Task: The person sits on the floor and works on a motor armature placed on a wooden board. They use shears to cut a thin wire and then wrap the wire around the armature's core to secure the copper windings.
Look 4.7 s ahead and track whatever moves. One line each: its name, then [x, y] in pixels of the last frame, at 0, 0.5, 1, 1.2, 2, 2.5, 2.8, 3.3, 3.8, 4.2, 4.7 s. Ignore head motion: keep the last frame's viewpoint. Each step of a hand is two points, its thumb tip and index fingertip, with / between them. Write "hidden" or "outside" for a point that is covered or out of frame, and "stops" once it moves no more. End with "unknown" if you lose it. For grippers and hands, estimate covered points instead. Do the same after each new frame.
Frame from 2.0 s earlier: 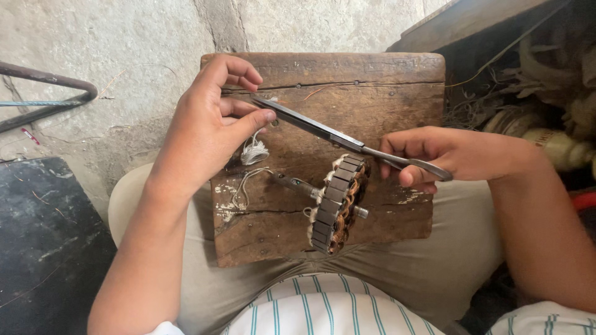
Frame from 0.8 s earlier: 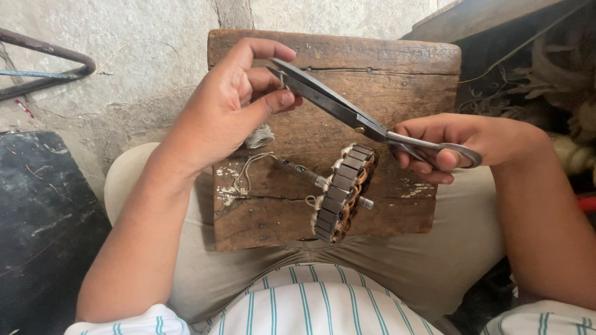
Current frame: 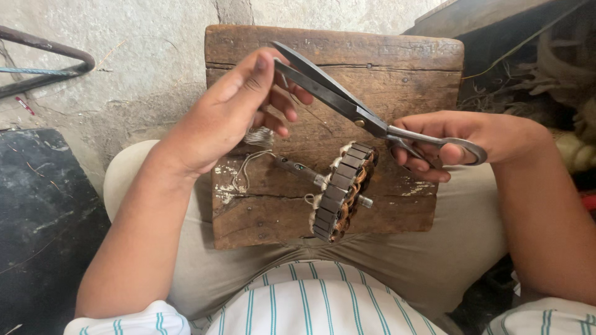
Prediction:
large metal shears: [360, 117] [356, 122] [354, 115] [353, 113] [350, 113] [347, 114] [346, 112] [364, 89] [365, 99] [359, 108] [359, 108]
short piece of white string: [284, 80] [288, 77] [279, 71] [278, 69] [278, 66] [276, 67] [278, 73] [282, 84] [285, 97] stops
left hand: [265, 67]/[294, 82] [282, 80]/[292, 97] [280, 82]/[281, 107] [282, 80]/[283, 103] [282, 80]/[292, 97] [281, 82]/[288, 99] [303, 105]/[309, 116] [290, 79]/[291, 47] [272, 193]/[266, 124] [269, 199]/[265, 149] [265, 219]/[258, 199]
right hand: [455, 152]/[407, 162] [447, 161]/[402, 169] [455, 139]/[414, 158] [440, 141]/[412, 159] [434, 145]/[408, 162] [423, 150]/[408, 163] [449, 144]/[407, 162] [388, 154]/[412, 132] [407, 185]/[418, 153] [411, 180]/[430, 149] [421, 206]/[439, 176]

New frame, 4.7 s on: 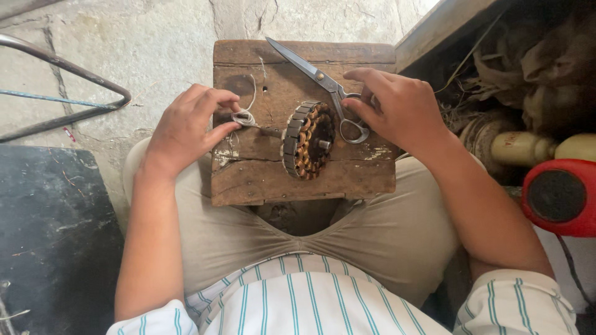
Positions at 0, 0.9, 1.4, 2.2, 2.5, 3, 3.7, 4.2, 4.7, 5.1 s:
small bundle of white string: [243, 118] [303, 129] [355, 101] [464, 78] hidden hidden hidden hidden hidden hidden
short piece of white string: [263, 68] [263, 68] [263, 68] [263, 68] [263, 68] [252, 54] [287, 31] [296, 24] [294, 26] [291, 18]
left hand: [240, 127]/[232, 97] [332, 205]/[342, 170] [400, 127]/[408, 92] [280, 40]/[284, 5] [296, 43]/[300, 12] [246, 20]/[243, 4] outside outside outside outside
right hand: [344, 103]/[349, 76] [386, 222]/[381, 167] [399, 147]/[400, 100] [467, 61]/[469, 52] [468, 76]/[487, 63] [303, 35]/[303, 7] [286, 20]/[284, 13] [295, 15]/[293, 5] [293, 9]/[294, 5] [295, 5]/outside

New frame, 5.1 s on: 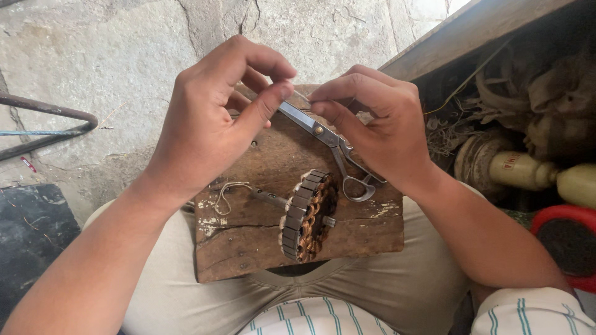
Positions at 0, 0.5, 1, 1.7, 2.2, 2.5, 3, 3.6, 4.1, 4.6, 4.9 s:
short piece of white string: [302, 97] [303, 111] [305, 117] [304, 92] [309, 106] [310, 108] [283, 120] [296, 115] [299, 117] [305, 117] [309, 123]
left hand: [290, 90]/[285, 83] [297, 98]/[287, 83] [305, 112]/[297, 97] [298, 96]/[279, 82] [312, 117]/[299, 108] [309, 121]/[305, 114] [295, 129]/[288, 125] [298, 136]/[304, 130] [306, 142]/[309, 134] [295, 131]/[277, 91] [305, 129]/[277, 110]
right hand: [314, 106]/[314, 99] [315, 121]/[309, 127] [312, 128]/[307, 137] [318, 102]/[326, 96] [316, 112]/[322, 105] [324, 110]/[327, 107] [323, 110]/[327, 107] [326, 128]/[323, 125] [322, 137]/[334, 136] [321, 137]/[343, 142] [319, 136]/[342, 139]

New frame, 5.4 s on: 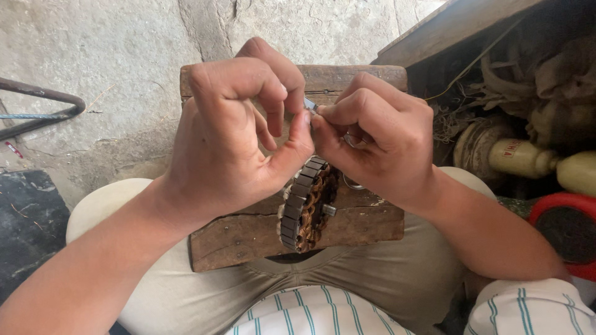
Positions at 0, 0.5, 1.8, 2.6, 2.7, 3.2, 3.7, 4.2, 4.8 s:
short piece of white string: [312, 111] [303, 103] [307, 107] [312, 109] [314, 109] [319, 121] [303, 252] [301, 237] [292, 125]
left hand: [308, 108]/[270, 83] [305, 111]/[270, 86] [304, 109]/[269, 85] [308, 117]/[266, 94] [303, 117]/[267, 94] [307, 131]/[270, 109] [300, 255]/[253, 283] [297, 226]/[260, 249] [266, 131]/[213, 91]
right hand: [311, 118]/[334, 120] [307, 117]/[328, 121] [310, 123]/[324, 124] [318, 129]/[329, 128] [318, 129]/[329, 130] [323, 134]/[336, 140] [312, 248]/[323, 251] [312, 245]/[317, 230] [299, 134]/[292, 132]

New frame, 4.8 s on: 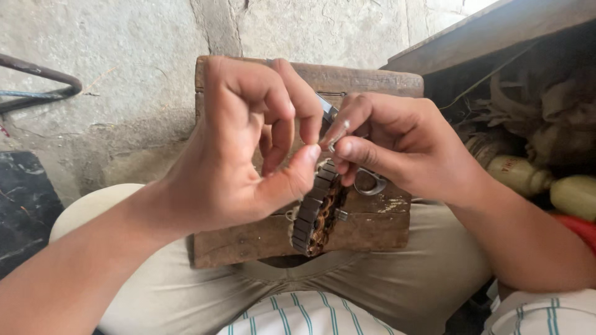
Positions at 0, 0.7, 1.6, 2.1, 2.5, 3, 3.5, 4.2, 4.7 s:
short piece of white string: [336, 137] [347, 111] [339, 110] [341, 114] [349, 127] [350, 132] [339, 118] [351, 115] [328, 121]
left hand: [320, 145]/[280, 104] [337, 123]/[322, 76] [325, 119]/[317, 85] [335, 128]/[330, 99] [338, 142]/[320, 101] [339, 145]/[316, 110] [330, 114]/[300, 83] [353, 128]/[324, 79] [331, 142]/[323, 94]
right hand: [344, 147]/[335, 144] [351, 132]/[358, 133] [346, 120]/[363, 115] [348, 119]/[372, 124] [344, 132]/[364, 136] [339, 137]/[361, 141] [347, 126]/[374, 128] [362, 127]/[361, 123] [353, 122]/[364, 121]

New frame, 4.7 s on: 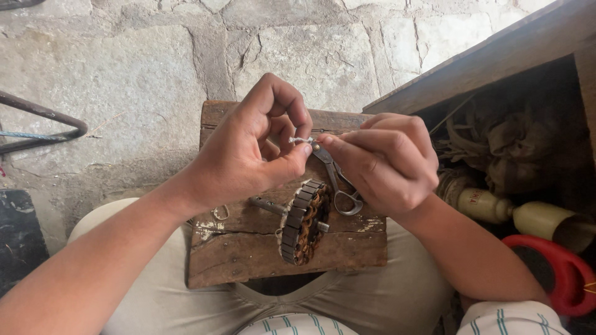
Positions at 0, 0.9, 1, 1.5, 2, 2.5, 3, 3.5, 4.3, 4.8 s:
large metal shears: [321, 153] [321, 153] [321, 153] [321, 153] [321, 153] [319, 151] [370, 99] [346, 127] stops
short piece of white string: [302, 140] [303, 128] [303, 125] [306, 124] [278, 74] [298, 89] [298, 76] [295, 99] [308, 124] [313, 118]
left hand: [305, 155]/[298, 121] [288, 119]/[295, 110] [283, 106]/[291, 98] [315, 139]/[315, 134] [282, 95]/[284, 90] [292, 113]/[298, 105] [281, 110]/[296, 98] [272, 129]/[297, 112] [285, 142]/[310, 117] [285, 140]/[305, 125]
right hand: [321, 142]/[326, 138] [322, 146]/[320, 141] [328, 140]/[321, 139] [331, 134]/[325, 143] [348, 176]/[355, 162] [348, 191]/[348, 176] [344, 179]/[375, 123] [327, 182]/[381, 122] [331, 186]/[383, 129] [334, 179]/[387, 126]

